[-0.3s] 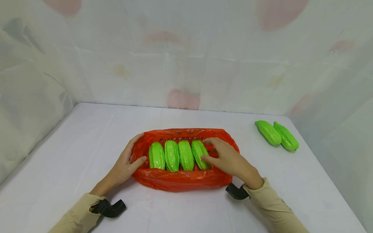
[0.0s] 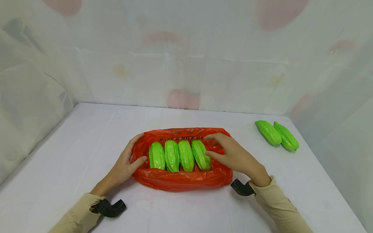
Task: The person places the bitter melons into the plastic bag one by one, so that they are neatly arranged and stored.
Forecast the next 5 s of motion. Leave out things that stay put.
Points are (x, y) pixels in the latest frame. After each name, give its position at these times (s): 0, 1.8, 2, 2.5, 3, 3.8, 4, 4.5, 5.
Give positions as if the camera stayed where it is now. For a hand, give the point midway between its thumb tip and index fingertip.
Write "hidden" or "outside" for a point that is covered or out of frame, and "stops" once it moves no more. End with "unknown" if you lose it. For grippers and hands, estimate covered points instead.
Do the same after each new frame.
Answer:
right hand: (202, 148) (239, 125) (243, 124) (250, 124) (258, 126) (263, 129) stops

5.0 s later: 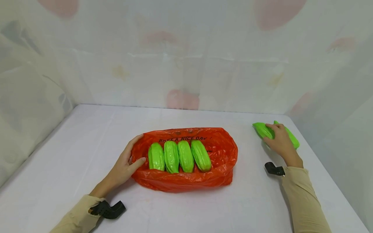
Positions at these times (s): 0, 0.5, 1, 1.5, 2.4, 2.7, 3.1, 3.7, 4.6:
green bitter melon: (265, 133) (264, 134) (263, 135) (261, 133) (256, 130) (253, 129) (250, 128) (244, 127) (237, 129)
right hand: (263, 131) (261, 132) (258, 134) (257, 131) (251, 126) (248, 125) (245, 125) (239, 124) (231, 125)

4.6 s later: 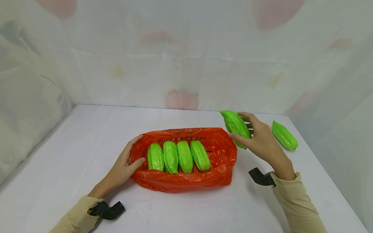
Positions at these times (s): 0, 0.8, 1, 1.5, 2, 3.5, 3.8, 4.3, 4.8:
green bitter melon: (236, 129) (224, 132) (220, 135) (214, 142) (212, 148) (214, 152) stops
right hand: (230, 125) (219, 127) (215, 130) (208, 139) (205, 145) (210, 147) (211, 146) (216, 141) (225, 135)

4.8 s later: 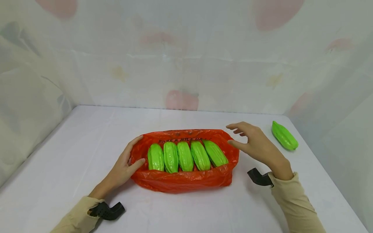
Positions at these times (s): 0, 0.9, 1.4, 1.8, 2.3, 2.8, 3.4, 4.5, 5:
right hand: (225, 136) (247, 128) (255, 127) (261, 126) (272, 128) (278, 131) (280, 134) (275, 136) (273, 137)

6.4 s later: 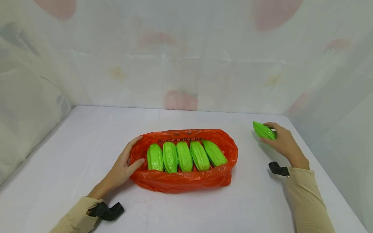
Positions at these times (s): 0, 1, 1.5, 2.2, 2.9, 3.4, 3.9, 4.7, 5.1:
green bitter melon: (265, 132) (255, 130) (248, 129) (242, 128) (228, 133) (215, 140) (205, 150) (196, 163) (196, 166)
right hand: (260, 132) (249, 131) (243, 130) (236, 129) (223, 135) (209, 143) (199, 152) (191, 165) (191, 169)

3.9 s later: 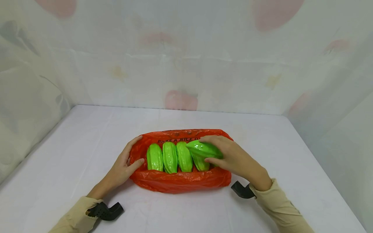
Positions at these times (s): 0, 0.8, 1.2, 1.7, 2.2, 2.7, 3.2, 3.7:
green bitter melon: (205, 150) (196, 163) (196, 167) (194, 170) (194, 171) (193, 173) stops
right hand: (199, 152) (191, 165) (190, 169) (189, 172) (188, 175) (190, 176) (191, 179) (192, 179)

